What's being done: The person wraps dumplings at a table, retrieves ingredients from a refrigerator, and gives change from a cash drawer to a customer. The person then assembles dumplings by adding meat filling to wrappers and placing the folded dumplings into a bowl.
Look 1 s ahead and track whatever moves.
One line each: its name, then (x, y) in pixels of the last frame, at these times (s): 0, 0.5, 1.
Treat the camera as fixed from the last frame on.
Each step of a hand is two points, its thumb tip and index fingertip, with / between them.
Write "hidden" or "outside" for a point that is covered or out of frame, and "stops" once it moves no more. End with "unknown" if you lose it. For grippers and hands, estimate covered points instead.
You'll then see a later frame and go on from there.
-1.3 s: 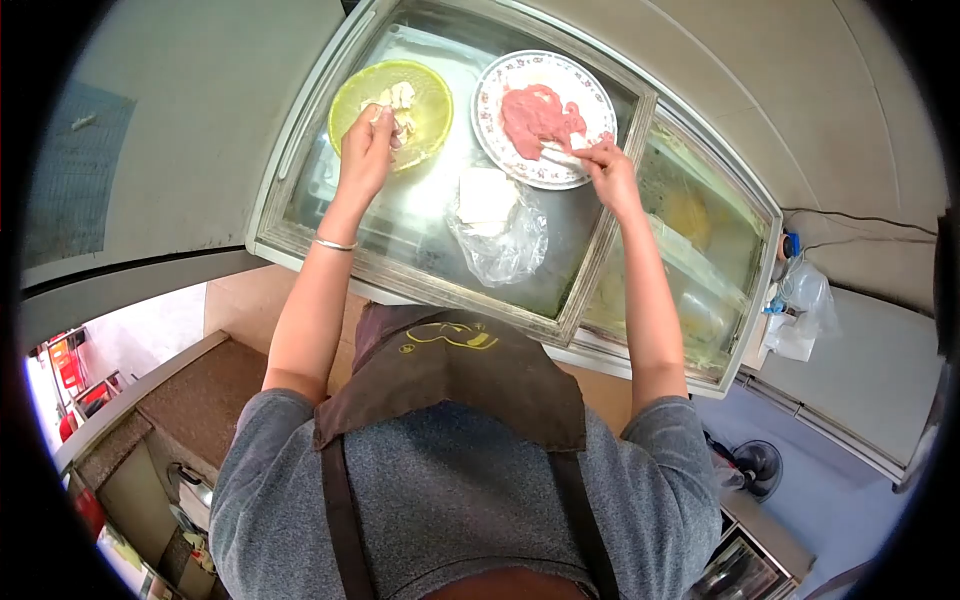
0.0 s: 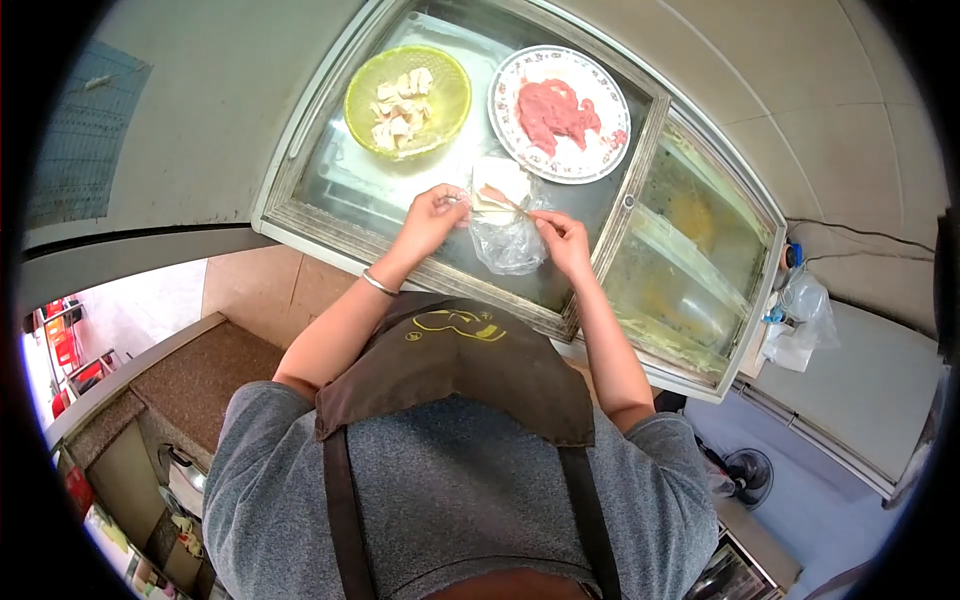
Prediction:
small metal filling spatula: (510, 206) (522, 215) (574, 159)
pale dumpling wrapper being folded: (463, 206) (491, 186) (463, 145)
left hand: (466, 205)/(468, 201) (498, 187)/(505, 177) (477, 155)/(464, 150)
right hand: (542, 224)/(535, 216) (544, 229)/(532, 222) (596, 180)/(591, 170)

